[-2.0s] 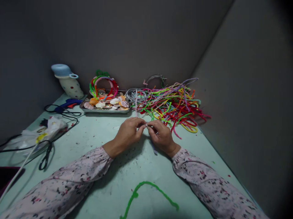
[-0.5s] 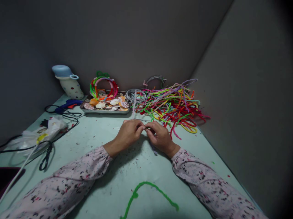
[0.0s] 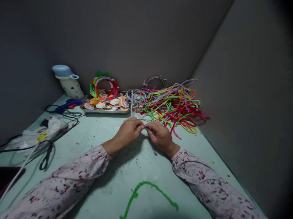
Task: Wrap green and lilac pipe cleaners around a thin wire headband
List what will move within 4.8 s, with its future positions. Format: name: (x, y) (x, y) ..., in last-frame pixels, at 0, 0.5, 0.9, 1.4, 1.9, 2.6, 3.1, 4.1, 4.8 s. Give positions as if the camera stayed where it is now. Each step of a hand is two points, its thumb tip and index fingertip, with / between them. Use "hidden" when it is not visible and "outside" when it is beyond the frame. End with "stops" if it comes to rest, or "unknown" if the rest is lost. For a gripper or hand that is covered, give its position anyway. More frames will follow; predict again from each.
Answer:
thin wire headband: (144, 120) (144, 120) (143, 120) (144, 120) (144, 120) (144, 119) (146, 118) (150, 114) (145, 120)
long pale lilac pipe cleaner: (131, 109) (132, 110) (131, 110) (131, 110) (131, 110) (135, 111) (138, 111) (141, 119) (125, 157)
left hand: (143, 126)/(143, 128) (143, 127)/(144, 129) (142, 127)/(143, 130) (143, 127)/(143, 130) (144, 129)/(145, 128) (145, 127)/(147, 125) (146, 127)/(148, 123) (145, 129)/(146, 129) (139, 125)/(144, 121)
right hand: (148, 130)/(144, 127) (148, 130)/(145, 128) (148, 130)/(144, 129) (148, 130)/(144, 129) (149, 129)/(145, 127) (153, 123)/(151, 122) (155, 122)/(153, 120) (159, 119)/(159, 117) (152, 125)/(149, 124)

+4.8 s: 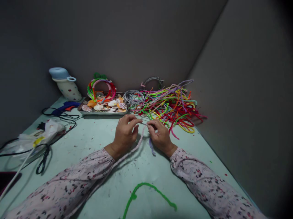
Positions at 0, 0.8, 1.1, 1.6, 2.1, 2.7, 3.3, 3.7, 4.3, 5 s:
long pale lilac pipe cleaner: (124, 158) (117, 166) (115, 165) (114, 166) (115, 157) (113, 154) (106, 131) (108, 133) (115, 117) (115, 116)
left hand: (137, 126)/(142, 122) (143, 129)/(142, 129) (143, 129)/(141, 130) (142, 130)/(142, 128) (143, 130)/(142, 130) (144, 129)/(143, 129) (144, 129)/(144, 131) (143, 129)/(143, 131) (143, 129)/(142, 132) (142, 128)/(140, 132)
right hand: (149, 126)/(147, 125) (147, 128)/(144, 128) stops

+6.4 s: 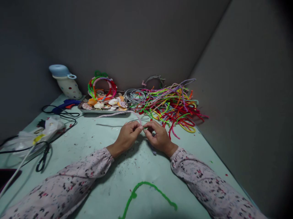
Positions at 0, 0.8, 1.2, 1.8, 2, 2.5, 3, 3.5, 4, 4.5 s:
left hand: (143, 127)/(140, 132) (142, 127)/(140, 133) (142, 126)/(141, 130) (142, 126)/(141, 129) (142, 127)/(141, 130) (142, 128)/(142, 128) (141, 128)/(142, 128) (141, 128)/(141, 130) (141, 128)/(142, 127) (143, 127)/(144, 127)

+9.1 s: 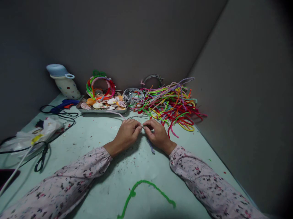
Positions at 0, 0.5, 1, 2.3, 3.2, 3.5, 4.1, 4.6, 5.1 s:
thin wire headband: (138, 117) (138, 117) (138, 117) (145, 114) (141, 118) stops
long pale lilac pipe cleaner: (117, 113) (117, 113) (117, 113) (142, 128) (135, 140) stops
right hand: (145, 127)/(143, 126) (145, 127)/(143, 126) (145, 128)/(141, 127) (153, 120)/(152, 118) (147, 126)/(144, 125) stops

